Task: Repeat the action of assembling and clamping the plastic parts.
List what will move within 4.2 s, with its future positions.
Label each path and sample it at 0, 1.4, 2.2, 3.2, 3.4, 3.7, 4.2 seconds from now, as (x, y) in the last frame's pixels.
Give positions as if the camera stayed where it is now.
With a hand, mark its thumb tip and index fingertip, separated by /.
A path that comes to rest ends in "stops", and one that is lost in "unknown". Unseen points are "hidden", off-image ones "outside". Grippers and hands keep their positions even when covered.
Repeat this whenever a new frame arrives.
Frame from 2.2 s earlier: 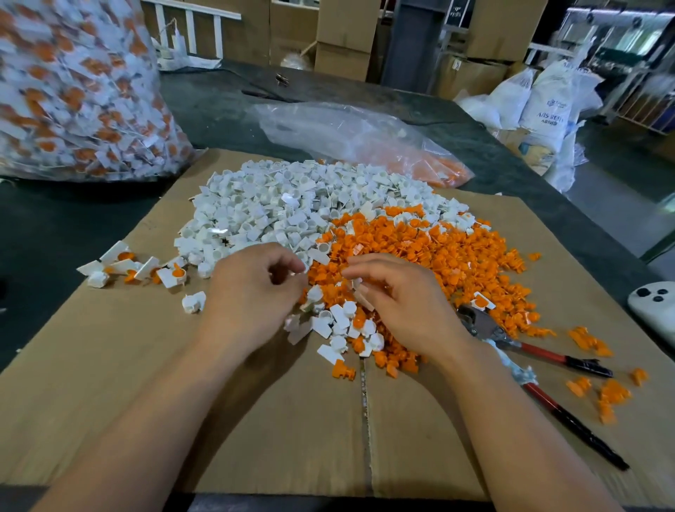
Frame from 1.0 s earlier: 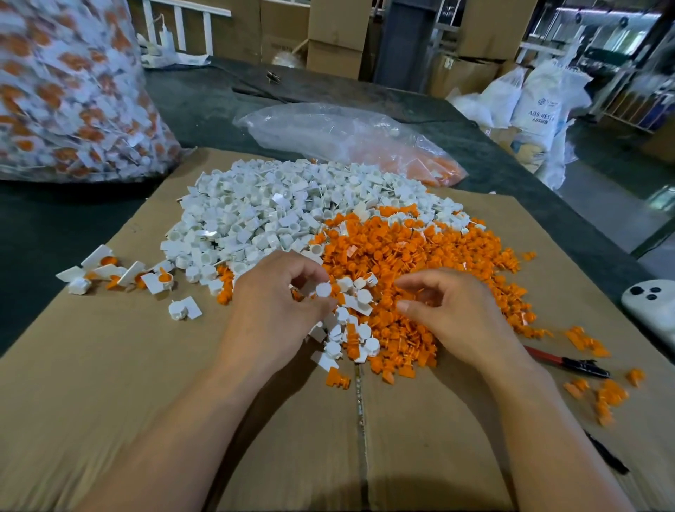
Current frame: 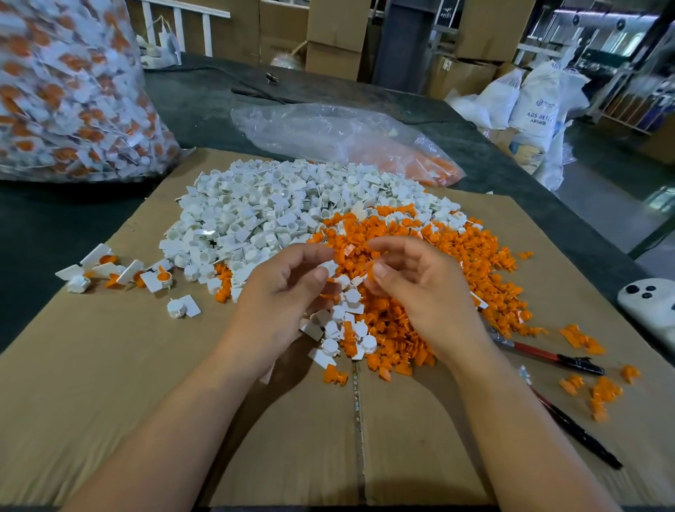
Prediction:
orange plastic part: (371, 271) (363, 265) (344, 279) (350, 273) (347, 275) stops
left hand: (323, 266)/(340, 253) (332, 286)/(340, 264) (338, 297)/(340, 273) (342, 289)/(348, 253) (350, 301)/(350, 260) (353, 302)/(346, 258) (341, 288)/(349, 262)
right hand: (368, 264)/(365, 247) (362, 261)/(364, 254) (346, 274)/(343, 269) (351, 277)/(351, 250) (350, 279)/(345, 249) (347, 282)/(343, 253) (346, 285)/(344, 255)

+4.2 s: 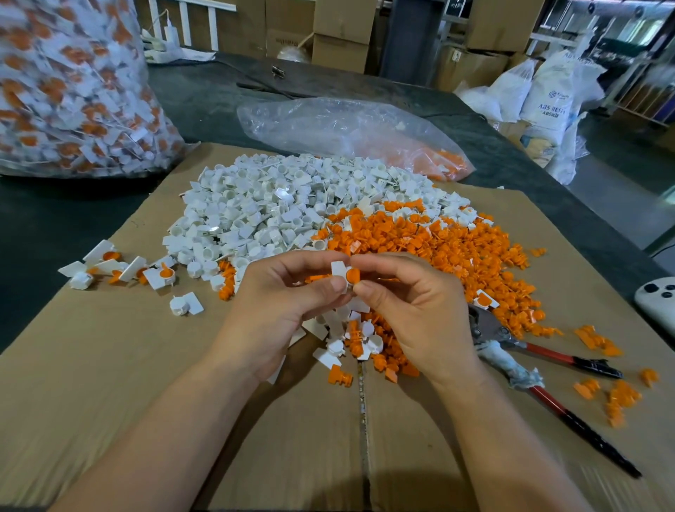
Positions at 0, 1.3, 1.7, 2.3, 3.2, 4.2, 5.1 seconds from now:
red-and-black handled pliers: (526, 376) (526, 376) (526, 376) (526, 376) (526, 376) (526, 376) (539, 366)
white plastic part: (340, 271) (331, 274) (329, 273) (332, 279) (331, 277) stops
orange plastic part: (353, 276) (346, 283) (342, 282) (344, 288) (345, 286) (337, 282) (339, 284)
left hand: (346, 286)/(355, 259) (345, 289)/(337, 280) (339, 288)/(334, 279) (345, 297)/(341, 288) (344, 292)/(339, 282) (336, 290)/(327, 279) (336, 293)/(326, 283)
right hand: (352, 283)/(350, 253) (331, 301)/(343, 267) (337, 301)/(344, 264) (341, 293)/(342, 256) (335, 302)/(342, 255) (474, 297)/(478, 276) (554, 398)/(527, 339)

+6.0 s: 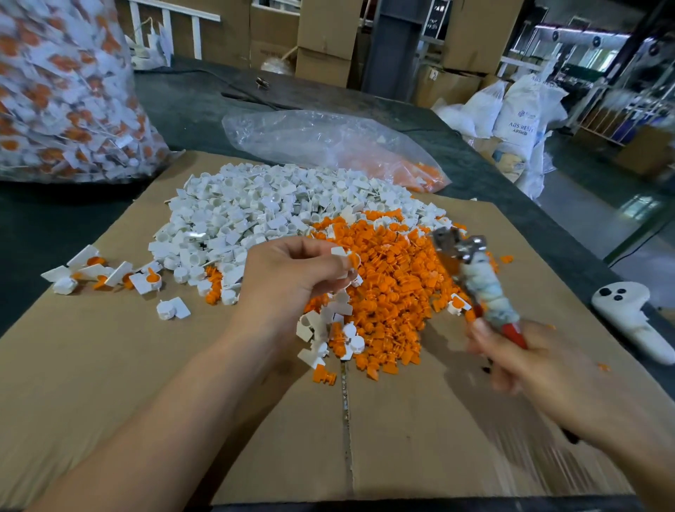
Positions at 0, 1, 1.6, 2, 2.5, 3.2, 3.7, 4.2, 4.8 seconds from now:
red-and-black handled pliers: (500, 312) (405, 311) (404, 313) (400, 314) (396, 315) (432, 327) (497, 355) stops
white plastic part: (341, 254) (335, 242) (335, 245) (331, 245) (328, 249) (315, 253) (320, 256) (318, 256) (147, 236)
orange plastic part: (353, 260) (350, 245) (350, 249) (347, 249) (344, 252) (329, 253) (329, 252) (327, 252) (138, 230)
left hand: (350, 263)/(342, 260) (349, 250)/(343, 240) (348, 255)/(348, 244) (348, 254)/(338, 244) (343, 255)/(337, 248) (334, 260)/(325, 252) (322, 254)/(322, 252) (320, 255)/(320, 250) (142, 239)/(144, 238)
right hand: (476, 321)/(466, 352) (383, 314)/(393, 284) (383, 317)/(412, 333) (379, 320)/(409, 338) (375, 322)/(407, 341) (415, 337)/(438, 342) (476, 373)/(517, 366) (473, 373)/(506, 331) (383, 331)/(397, 310)

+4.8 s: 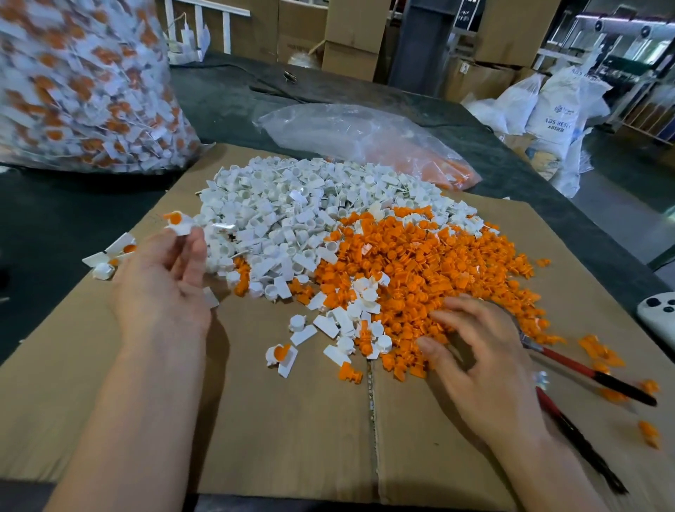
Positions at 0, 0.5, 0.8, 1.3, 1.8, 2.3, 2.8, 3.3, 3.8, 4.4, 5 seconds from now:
white plastic part: (182, 225) (182, 236) (182, 243) (182, 256) stops
orange plastic part: (174, 219) (176, 233) (176, 242) (178, 258) stops
white plastic part: hidden hidden hidden hidden (267, 238) (360, 277) (360, 275) (363, 279) (371, 282) (374, 284) (367, 282)
orange plastic part: hidden hidden hidden hidden hidden hidden (416, 283) (411, 279) (396, 274) (388, 284) (381, 292)
left hand: (177, 228)/(178, 227) (147, 249)/(152, 242) (223, 236)/(218, 229) (276, 254)/(255, 242) (283, 229)/(272, 214) (372, 287)/(367, 262) (379, 288)/(379, 257) (384, 298)/(375, 268) (386, 305)/(387, 272) (384, 305)/(385, 272) (377, 295)/(391, 273)
right hand: (413, 332)/(427, 311) (430, 337)/(428, 319) (430, 334)/(430, 318) (442, 335)/(433, 320) (434, 316)/(430, 307) (388, 295)/(386, 271) (409, 280)/(406, 269) (401, 284)/(406, 264) (390, 278)/(397, 261) (378, 286)/(399, 279) (373, 304)/(375, 265)

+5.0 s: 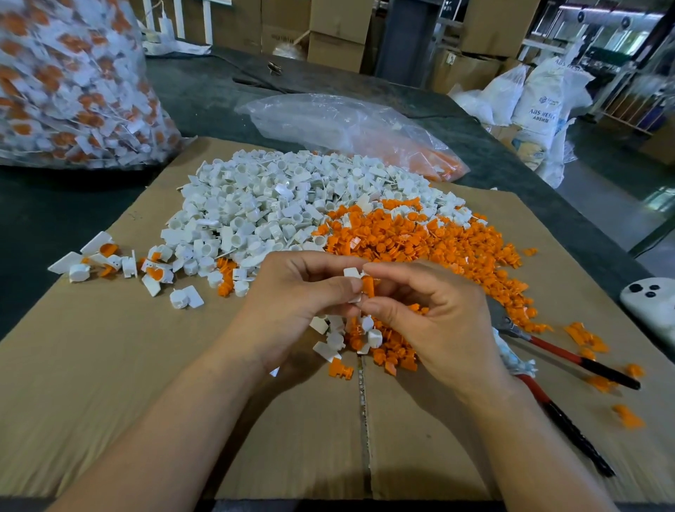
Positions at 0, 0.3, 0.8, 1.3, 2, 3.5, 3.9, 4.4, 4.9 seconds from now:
white plastic part: (353, 276) (362, 280) (365, 287) (366, 288) (353, 288) (349, 287) (351, 279) stops
left hand: (364, 288)/(377, 266) (362, 299)/(386, 270) (368, 309)/(391, 282) (367, 313)/(390, 282) (360, 301)/(380, 286) (356, 301)/(358, 293) (353, 296)/(345, 278) (355, 297)/(359, 290) (355, 296)/(356, 287)
right hand: (360, 298)/(362, 258) (369, 286)/(369, 254) (375, 291)/(369, 262) (375, 293)/(370, 268) (362, 303)/(357, 279) (355, 301)/(352, 268) (348, 305)/(360, 263) (352, 298)/(357, 259) (351, 296)/(351, 266)

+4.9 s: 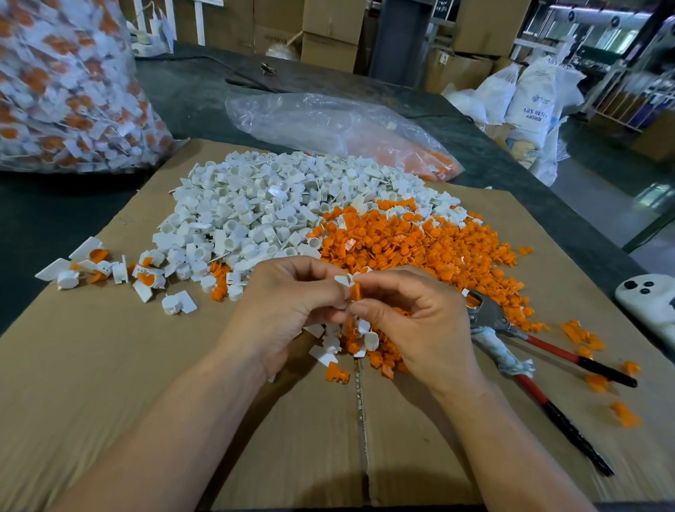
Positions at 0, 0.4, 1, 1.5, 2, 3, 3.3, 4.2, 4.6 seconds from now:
left hand: (352, 298)/(353, 290) (344, 286)/(341, 279) (346, 292)/(342, 281) (353, 295)/(352, 285) (352, 300)/(349, 290) (356, 301)/(365, 297) (361, 301)/(365, 297) (350, 290)/(343, 285) (349, 286)/(340, 283)
right hand: (348, 299)/(347, 268) (347, 305)/(357, 266) (349, 299)/(354, 270) (350, 299)/(362, 282) (352, 300)/(356, 258) (361, 291)/(358, 283) (362, 289)/(358, 284) (434, 264)/(419, 261) (536, 354)/(529, 323)

